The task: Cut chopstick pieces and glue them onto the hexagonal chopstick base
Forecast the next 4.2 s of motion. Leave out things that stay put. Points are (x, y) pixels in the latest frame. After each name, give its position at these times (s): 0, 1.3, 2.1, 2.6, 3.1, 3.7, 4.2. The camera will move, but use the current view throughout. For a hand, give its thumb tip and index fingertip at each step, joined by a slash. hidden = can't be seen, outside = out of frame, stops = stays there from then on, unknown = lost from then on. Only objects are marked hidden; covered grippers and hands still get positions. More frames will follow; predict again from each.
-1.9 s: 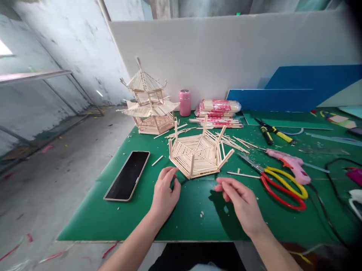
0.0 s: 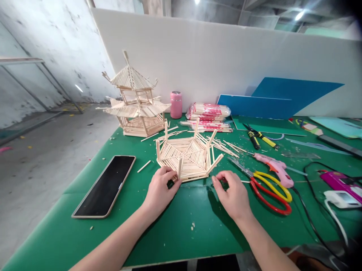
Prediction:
long wooden chopstick: (244, 181) (230, 189) (213, 208) (211, 205) (160, 207) (232, 226) (128, 153)
left hand: (179, 180)/(180, 179) (208, 209)/(216, 199) (193, 212)/(192, 229) (195, 210)/(195, 228) (137, 230)/(129, 248) (191, 234)/(195, 258) (113, 187)/(121, 185)
right hand: (216, 179)/(218, 183) (239, 188)/(229, 184) (232, 208)/(237, 218) (225, 203)/(218, 182) (268, 193)/(268, 198) (211, 253)/(189, 254) (266, 172)/(265, 178)

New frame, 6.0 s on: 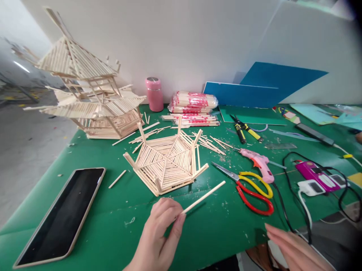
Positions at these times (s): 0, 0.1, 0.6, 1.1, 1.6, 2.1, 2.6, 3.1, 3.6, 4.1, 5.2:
long wooden chopstick: (201, 199) (201, 199) (186, 204) (228, 216) (214, 196) (184, 194) (186, 187) (187, 185) (180, 188) (173, 194) (173, 212)
left hand: (182, 217)/(188, 225) (183, 217)/(187, 225) (162, 228)/(168, 232) (200, 229)/(203, 238) (171, 230)/(163, 255) (172, 193)/(179, 192) (176, 186)/(182, 186) (177, 185)/(185, 189) (171, 189)/(177, 192) (163, 194)/(169, 198) (168, 210)/(174, 211)
right hand: (281, 250)/(266, 235) (270, 222)/(260, 204) (214, 178)/(206, 170) (229, 226)/(218, 204) (230, 185)/(228, 190) (214, 182)/(209, 176) (205, 186)/(203, 183) (205, 183)/(204, 181) (205, 184)/(203, 181) (204, 187)/(202, 183) (198, 213)/(189, 209)

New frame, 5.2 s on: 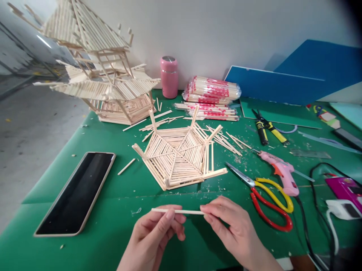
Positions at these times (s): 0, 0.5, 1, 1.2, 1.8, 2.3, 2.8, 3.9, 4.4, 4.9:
long wooden chopstick: (181, 212) (193, 238) (140, 218) (140, 212) (139, 214) (139, 206) (121, 210) stops
short chopstick piece: hidden hidden hidden hidden (223, 129) (216, 153) hidden (184, 180) (182, 180) (184, 183)
left hand: (177, 212)/(183, 213) (185, 221)/(191, 238) (151, 209)/(150, 198) (151, 209)/(150, 195) (147, 217)/(165, 199) (150, 208)/(157, 199) (168, 194)/(162, 173) (171, 189)/(175, 183) (170, 188)/(176, 184) (170, 185)/(173, 191)
right hand: (208, 218)/(199, 213) (239, 144)/(236, 143) (229, 143)/(226, 143) (228, 141)/(225, 142) (225, 138)/(226, 138) (232, 162)/(223, 161) (200, 176)/(201, 182) stops

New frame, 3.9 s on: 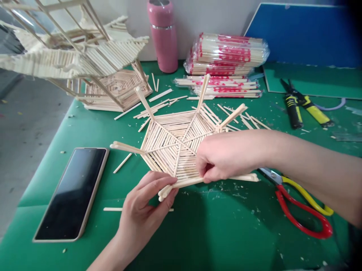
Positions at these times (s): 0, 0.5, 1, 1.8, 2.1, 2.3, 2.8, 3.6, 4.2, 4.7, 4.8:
short chopstick piece: (191, 182) (187, 183) (190, 188) (185, 199) (187, 197) (190, 195) (191, 187) (187, 183) stops
left hand: (174, 192)/(179, 187) (173, 193)/(180, 189) (172, 191)/(176, 198) (173, 196)/(174, 205) (173, 195)/(174, 205) (173, 193)/(174, 203) (174, 191)/(177, 194) (171, 189)/(174, 186) (172, 187)/(174, 187) stops

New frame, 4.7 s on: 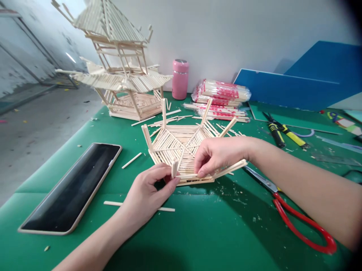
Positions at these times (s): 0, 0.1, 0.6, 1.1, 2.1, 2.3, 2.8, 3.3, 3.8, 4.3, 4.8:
short chopstick piece: (192, 175) (192, 175) (192, 176) (195, 177) (193, 176) (193, 176) (192, 177) (191, 178) (192, 178) (204, 222) (227, 240)
scissors with red and yellow handles: (286, 202) (286, 202) (286, 202) (286, 202) (286, 202) (286, 202) (286, 202) (286, 202) (286, 202) (286, 202) (283, 195)
left hand: (178, 178)/(181, 182) (178, 178)/(181, 182) (178, 178)/(181, 183) (179, 178)/(181, 182) (179, 178)/(180, 178) (178, 178)/(180, 180) (177, 179)/(178, 181) (176, 181)/(179, 179) (174, 182)/(179, 176) (205, 239)/(219, 219) (242, 207)/(249, 215)

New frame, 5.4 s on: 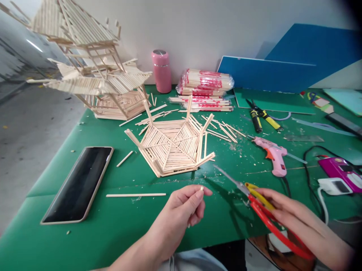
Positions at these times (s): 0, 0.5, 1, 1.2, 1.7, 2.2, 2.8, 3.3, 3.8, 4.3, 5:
short chopstick piece: (201, 190) (197, 199) (198, 200) (198, 200) (199, 206) (197, 205) (199, 208) (197, 207) (193, 201) (194, 203) (195, 204)
scissors with red and yellow handles: (256, 200) (238, 217) (234, 218) (234, 218) (235, 226) (232, 225) (234, 225) (232, 225) (231, 218) (230, 222) (229, 217)
left hand: (205, 190)/(213, 198) (199, 201)/(205, 207) (199, 205)/(205, 216) (198, 205)/(204, 220) (196, 212)/(205, 226) (195, 213)/(204, 229) (195, 213)/(206, 223) (194, 215)/(204, 229) (196, 206)/(191, 227) (194, 209)/(201, 219) (194, 209)/(199, 217)
right hand: (268, 209)/(255, 188) (246, 250)/(240, 199) (246, 252)/(236, 200) (243, 247)/(234, 203) (239, 244)/(233, 218) (238, 243)/(232, 217) (236, 243)/(232, 215) (237, 241)/(231, 217) (229, 235)/(226, 207) (232, 242)/(232, 224) (229, 230)/(230, 219)

